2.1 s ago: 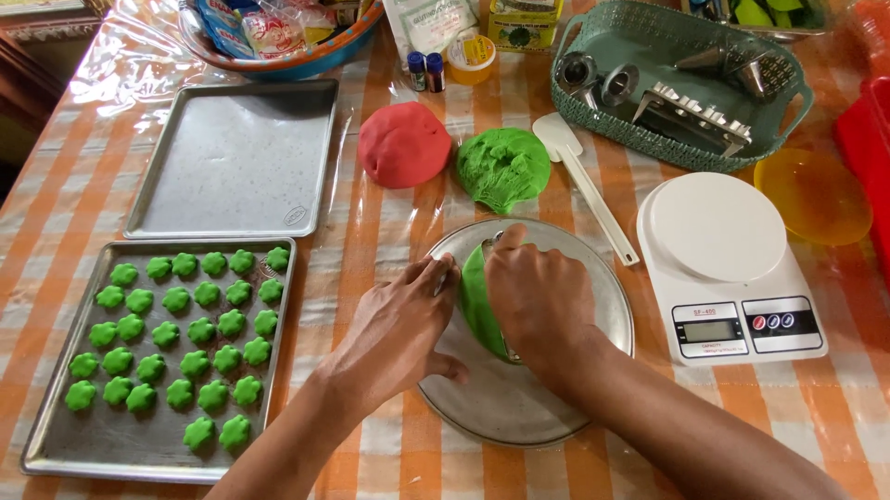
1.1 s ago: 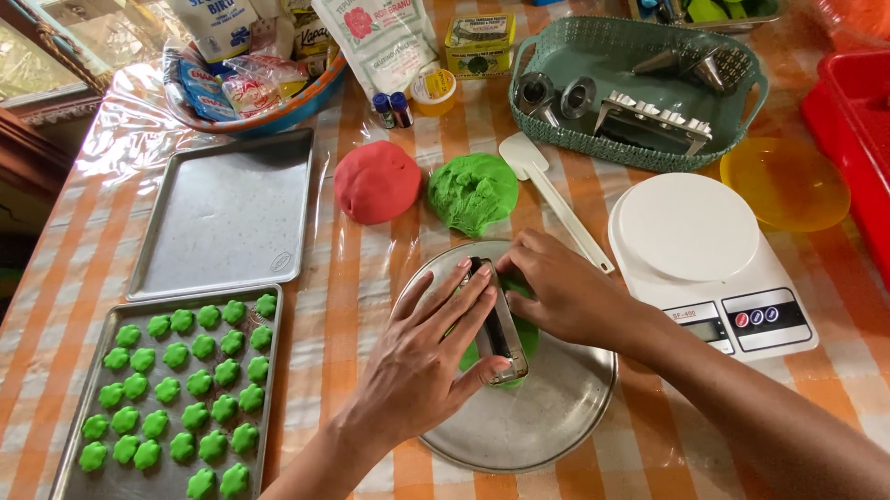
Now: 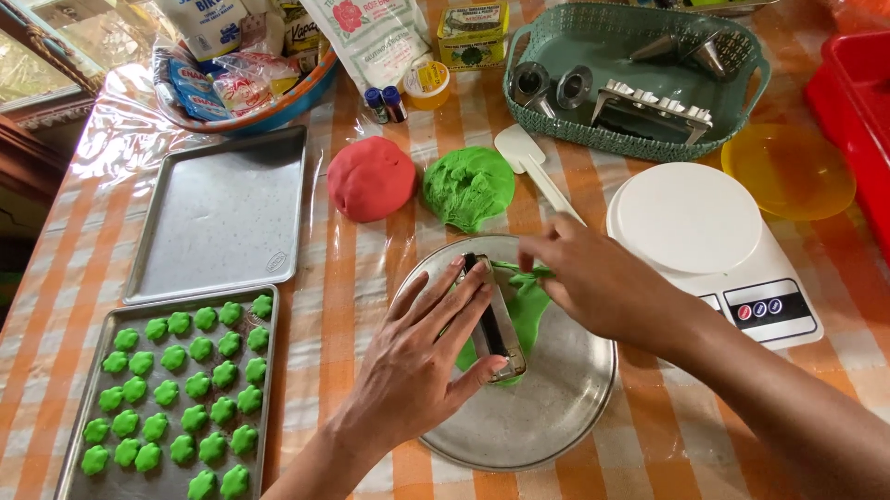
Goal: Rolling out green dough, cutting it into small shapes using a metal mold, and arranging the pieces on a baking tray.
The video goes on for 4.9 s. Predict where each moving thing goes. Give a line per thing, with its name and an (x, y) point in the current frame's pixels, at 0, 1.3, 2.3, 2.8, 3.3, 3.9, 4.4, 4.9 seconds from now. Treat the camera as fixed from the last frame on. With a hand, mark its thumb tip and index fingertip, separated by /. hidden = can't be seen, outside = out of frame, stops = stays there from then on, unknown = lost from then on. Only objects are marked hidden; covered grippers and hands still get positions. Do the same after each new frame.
green dough sheet: (526, 308) (530, 324) (457, 329) (452, 316) (454, 318) (451, 321) (449, 315) (442, 319)
left hand: (505, 358)/(494, 287) (503, 358)/(491, 286) (508, 428)/(517, 381) (475, 370)/(452, 364) (479, 383)/(461, 344) (432, 362)/(434, 346) (458, 355)/(448, 329) (457, 343)/(441, 302)
right hand: (541, 286)/(525, 277) (547, 360)/(531, 366) (468, 321)/(456, 263) (469, 322)/(454, 260) (471, 322)/(454, 260) (468, 320)/(452, 267) (470, 319)/(464, 248) (469, 318)/(463, 250)

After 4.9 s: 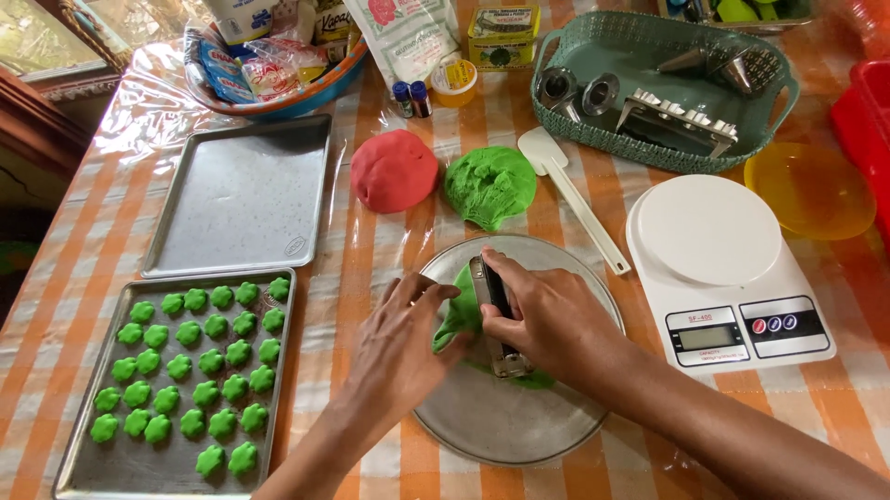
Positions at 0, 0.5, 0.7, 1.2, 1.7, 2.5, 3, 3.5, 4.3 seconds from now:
green dough sheet: (459, 312) (454, 290) (450, 299) (461, 264) (465, 248) (477, 246) (511, 386) (511, 394) (567, 304)
left hand: (474, 336)/(459, 295) (436, 308)/(436, 272) (457, 317)/(451, 273) (451, 270)/(446, 250) (465, 248)/(466, 224) (455, 255)/(472, 223) (502, 421)/(474, 353) (478, 419)/(459, 397) (508, 299)/(549, 274)
right hand: (487, 313)/(485, 246) (491, 310)/(484, 260) (489, 310)/(484, 258) (491, 311)/(484, 259) (488, 312)/(490, 238) (518, 258)/(500, 235) (567, 375)/(555, 325) (598, 409)/(583, 374) (570, 265)/(522, 227)

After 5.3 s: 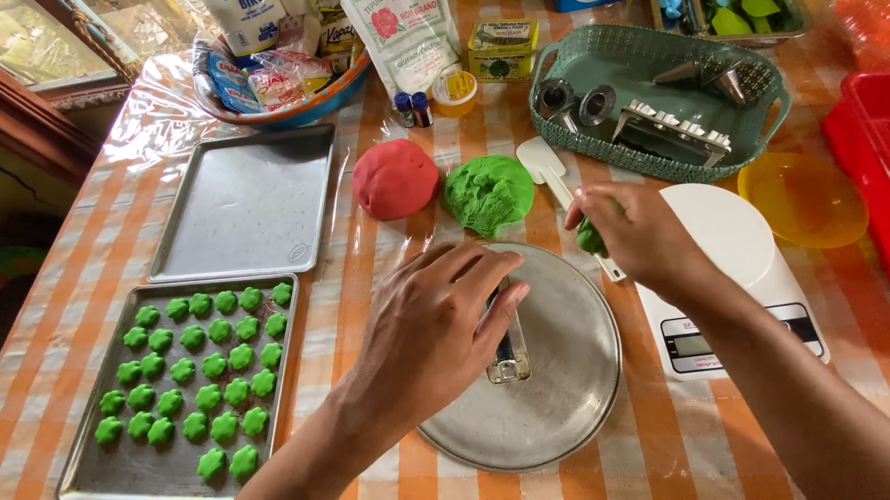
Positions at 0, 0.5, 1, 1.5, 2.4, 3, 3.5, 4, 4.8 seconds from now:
metal mold with black handle: (506, 333) (506, 333) (506, 333) (494, 322) stops
green dough sheet: (592, 233) (566, 216) (559, 226) stops
left hand: (520, 285)/(520, 260) (515, 287)/(510, 263) (509, 313)/(493, 271) (462, 383)/(444, 310) (472, 354)/(445, 298) (463, 361)/(439, 294) (461, 349)/(441, 292) (458, 345)/(443, 307) (458, 365)/(442, 307)
right hand: (581, 192)/(574, 237) (564, 225)/(556, 198) (560, 240)/(554, 203) (491, 301)/(479, 259) (484, 307)/(480, 259) (484, 306)/(484, 259) (483, 312)/(486, 259) (484, 317)/(483, 257) (486, 320)/(483, 257)

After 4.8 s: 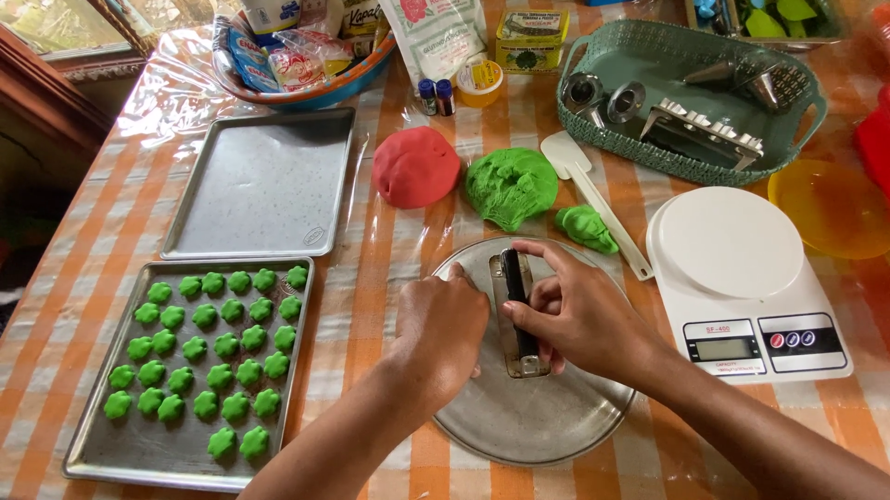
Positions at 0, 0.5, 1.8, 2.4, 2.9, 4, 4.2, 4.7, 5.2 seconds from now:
metal mold with black handle: (519, 312) (518, 308) (580, 308) (689, 125) (727, 91) (739, 101) stops
green dough flower: hidden hidden (509, 273) (509, 273) (509, 273) (508, 272) (508, 273) (509, 275) (503, 240)
left hand: (474, 358)/(460, 299) (481, 357)/(455, 283) (471, 382)/(460, 334) (473, 377)/(454, 332) (471, 370)/(455, 328) (498, 368)/(475, 313) (482, 366)/(464, 305) (481, 364)/(459, 310) (516, 251)/(501, 225)
right hand: (511, 314)/(508, 251) (515, 306)/(513, 244) (579, 304)/(560, 245) (695, 150)/(710, 113) (724, 118)/(732, 89) (520, 279)/(513, 267) (513, 281)/(510, 268) (507, 271)/(505, 248) (514, 243)/(513, 221)

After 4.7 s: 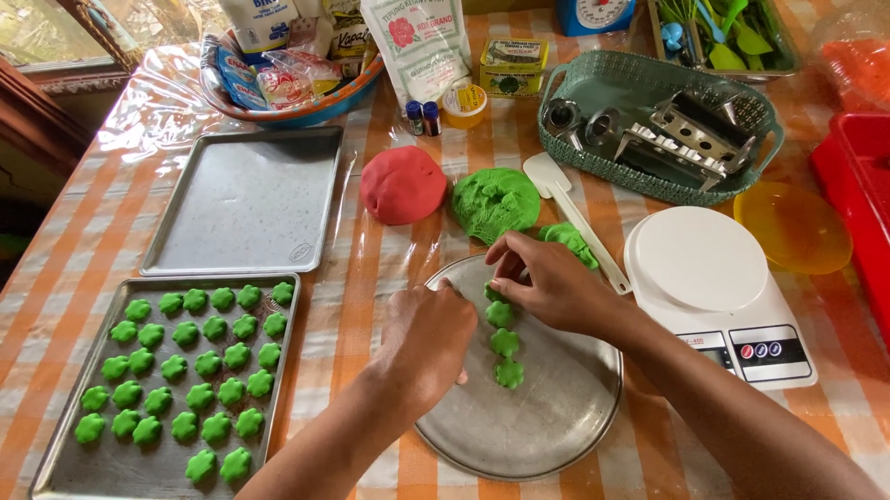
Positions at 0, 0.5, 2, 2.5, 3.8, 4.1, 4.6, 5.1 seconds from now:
green dough flower: (495, 290) (489, 257) (165, 462) (163, 456) (163, 465) stops
green dough flower: (499, 314) (499, 314) hidden hidden (501, 321) (494, 305) (457, 304) (115, 460)
left hand: (468, 379)/(446, 326) (502, 268)/(487, 242) (178, 462)/(178, 467) (172, 462)/(172, 451) (448, 322)/(462, 299) (488, 325)/(480, 293) (468, 315)/(465, 298) (129, 463)/(128, 445)
right hand: (493, 287)/(491, 265) (499, 260)/(498, 238) (338, 398)/(329, 390) (346, 395)/(342, 387) (509, 333)/(497, 319) (509, 310)/(499, 298) (489, 303)/(475, 290) (370, 370)/(350, 366)

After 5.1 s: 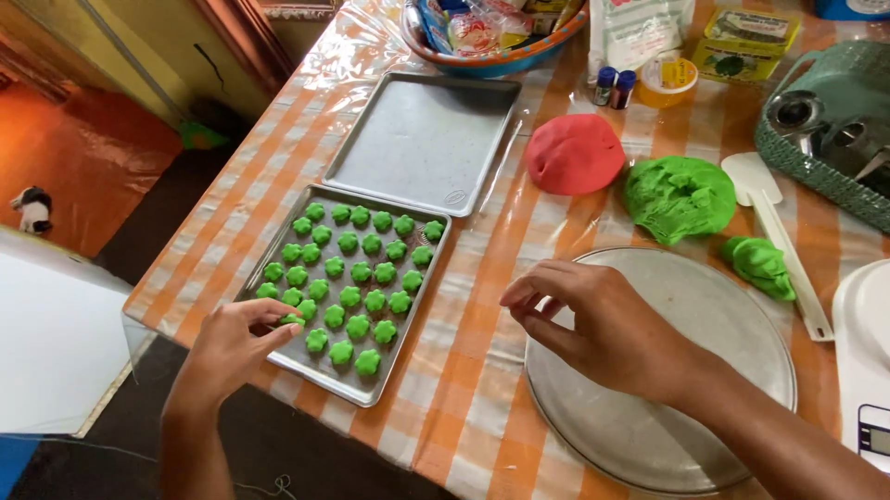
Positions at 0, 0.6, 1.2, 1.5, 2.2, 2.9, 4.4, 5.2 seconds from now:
green dough flower: (673, 332) (673, 332) (673, 332) (675, 344) (685, 340) (522, 309) (295, 323) (295, 323)
left hand: (300, 327)/(300, 314) (288, 324)/(286, 318) (608, 314)/(632, 301) (607, 310)/(642, 291) (633, 332)/(653, 322) (511, 324)/(512, 309) (600, 348)/(609, 318) (613, 440)/(640, 294)
right hand: (526, 320)/(507, 309) (509, 328)/(499, 321) (680, 344)/(667, 328) (656, 361)/(653, 348) (662, 342)/(661, 326) (555, 328)/(546, 320) (697, 322)/(681, 312) (644, 412)/(634, 365)

